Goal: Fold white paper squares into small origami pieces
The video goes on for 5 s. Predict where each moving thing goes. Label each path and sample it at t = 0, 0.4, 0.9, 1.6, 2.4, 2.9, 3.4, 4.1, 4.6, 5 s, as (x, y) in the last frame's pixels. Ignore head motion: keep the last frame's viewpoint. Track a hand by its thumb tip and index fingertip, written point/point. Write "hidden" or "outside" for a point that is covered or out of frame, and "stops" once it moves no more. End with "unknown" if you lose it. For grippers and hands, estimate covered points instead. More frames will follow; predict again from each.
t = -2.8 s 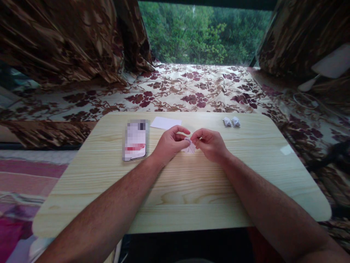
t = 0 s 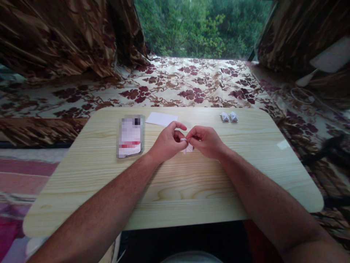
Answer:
partly folded white origami paper: (188, 146) (187, 145) (187, 145) (188, 146) (188, 145) (188, 146) (187, 144) (186, 141) (187, 138) (188, 137)

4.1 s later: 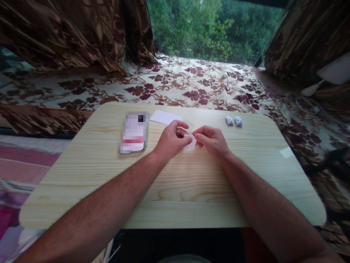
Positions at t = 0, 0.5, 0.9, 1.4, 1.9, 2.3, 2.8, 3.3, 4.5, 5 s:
partly folded white origami paper: (191, 142) (193, 139) (193, 138) (193, 136) (194, 136) (194, 136) (194, 137) (193, 137) (191, 134) (189, 130)
right hand: (194, 136)/(194, 136) (195, 135)/(197, 137) (196, 136)/(198, 139) (194, 137)/(197, 139) (195, 137)/(198, 141) (194, 136)/(197, 140) (193, 135)/(199, 142) (193, 135)/(198, 142) (197, 133)/(198, 139) (199, 129)/(199, 129)

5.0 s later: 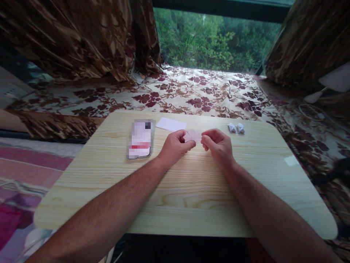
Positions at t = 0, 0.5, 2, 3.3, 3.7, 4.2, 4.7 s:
right hand: (202, 136)/(203, 136) (199, 142)/(199, 144) (199, 146)/(195, 149) (197, 147)/(195, 151) (199, 139)/(199, 145) stops

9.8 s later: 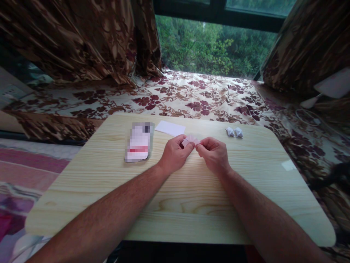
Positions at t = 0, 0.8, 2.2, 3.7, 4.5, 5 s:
left hand: (195, 144)/(192, 147) (194, 144)/(192, 147) (192, 141)/(189, 146) (193, 144)/(189, 142) stops

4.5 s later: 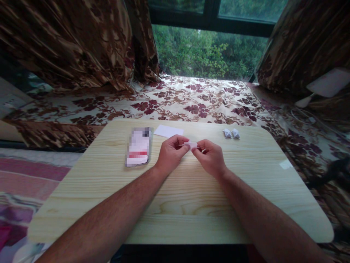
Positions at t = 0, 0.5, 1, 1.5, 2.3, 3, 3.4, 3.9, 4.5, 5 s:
partly folded white origami paper: (191, 145) (192, 146) (191, 145) (192, 147) (194, 152) (194, 153) (193, 151) stops
right hand: (194, 148)/(195, 149) (194, 148)/(195, 149) (194, 148)/(195, 141) (196, 148)/(196, 148) (198, 151)/(196, 148) (200, 151)/(198, 149) (196, 148)/(197, 137) (194, 146)/(196, 141) (195, 145)/(195, 147) (196, 145)/(195, 148)

